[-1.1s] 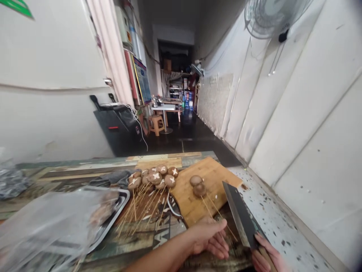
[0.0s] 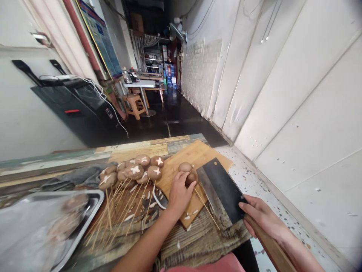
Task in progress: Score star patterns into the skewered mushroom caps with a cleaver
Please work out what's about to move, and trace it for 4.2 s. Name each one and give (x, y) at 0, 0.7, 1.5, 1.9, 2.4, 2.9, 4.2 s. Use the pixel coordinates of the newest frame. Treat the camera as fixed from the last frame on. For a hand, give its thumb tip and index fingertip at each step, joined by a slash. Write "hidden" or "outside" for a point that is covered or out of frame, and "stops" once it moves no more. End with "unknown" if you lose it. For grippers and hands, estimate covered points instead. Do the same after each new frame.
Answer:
cleaver with wooden handle: (222, 193) (218, 202) (217, 199) (217, 197) (216, 201) (202, 204) (212, 200)
skewered brown mushroom: (191, 178) (189, 183) (189, 183) (190, 182) (190, 186) stops
left hand: (194, 182)/(191, 174) (188, 186)/(188, 179) (188, 186)/(189, 179) (188, 187)/(189, 179) (191, 189)/(191, 181) (186, 194)/(191, 186) (192, 190)/(190, 186)
right hand: (236, 204)/(243, 211) (234, 211)/(239, 220) (233, 202)/(236, 211) (232, 202)/(237, 210) (238, 221)/(236, 231) (235, 246)/(222, 223) (240, 232)/(229, 225)

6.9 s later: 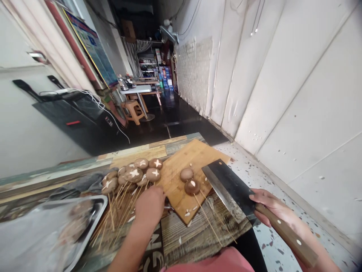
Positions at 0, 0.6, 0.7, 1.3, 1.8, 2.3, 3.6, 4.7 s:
cleaver with wooden handle: (229, 190) (226, 190) (229, 191) (221, 201) (219, 201) (219, 201) (201, 200) (221, 195)
left hand: (162, 193)/(160, 200) (199, 187)/(189, 181) (199, 185)/(191, 178) (192, 192)/(192, 178) (191, 192)/(192, 179) (191, 192)/(192, 180) (189, 194)/(194, 188) (194, 194)/(191, 185)
right hand: (249, 192)/(248, 198) (239, 208)/(247, 215) (242, 209)/(250, 215) (236, 216)/(240, 224) (233, 215)/(238, 223) (233, 214)/(239, 220) (233, 238)/(220, 218) (240, 215)/(244, 230)

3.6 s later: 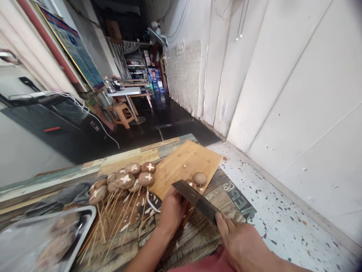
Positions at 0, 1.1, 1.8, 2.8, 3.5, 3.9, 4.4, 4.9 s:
cleaver with wooden handle: (196, 200) (215, 193) (216, 201) (210, 195) (210, 196) (213, 193) (200, 207) (193, 203)
left hand: (184, 195)/(189, 189) (189, 195)/(186, 186) (188, 194)/(186, 185) (189, 194)/(187, 185) (185, 181)/(188, 185) (183, 185)/(186, 184) (188, 196)/(192, 197) (189, 197)/(191, 194)
right hand: (229, 234)/(215, 216) (234, 210)/(238, 225) (232, 212)/(237, 219) (225, 199)/(224, 205) (226, 198)/(224, 201) (227, 206)/(231, 212) (235, 245)/(219, 222) (224, 238)/(212, 213)

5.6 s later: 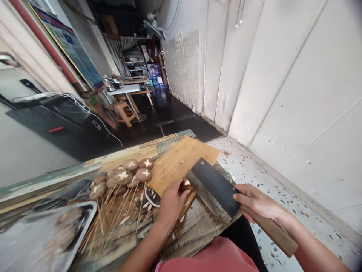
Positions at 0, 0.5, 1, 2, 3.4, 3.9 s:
cleaver with wooden handle: (214, 190) (214, 193) (204, 190) (179, 184) (215, 194) (209, 185)
skewered brown mushroom: (197, 175) (197, 175) (197, 175) (197, 175) (188, 182) (188, 181)
left hand: (187, 189)/(184, 180) (186, 189)/(183, 180) (186, 189)/(185, 180) (142, 202)/(150, 197) (188, 188)/(185, 179) (188, 189)/(186, 179)

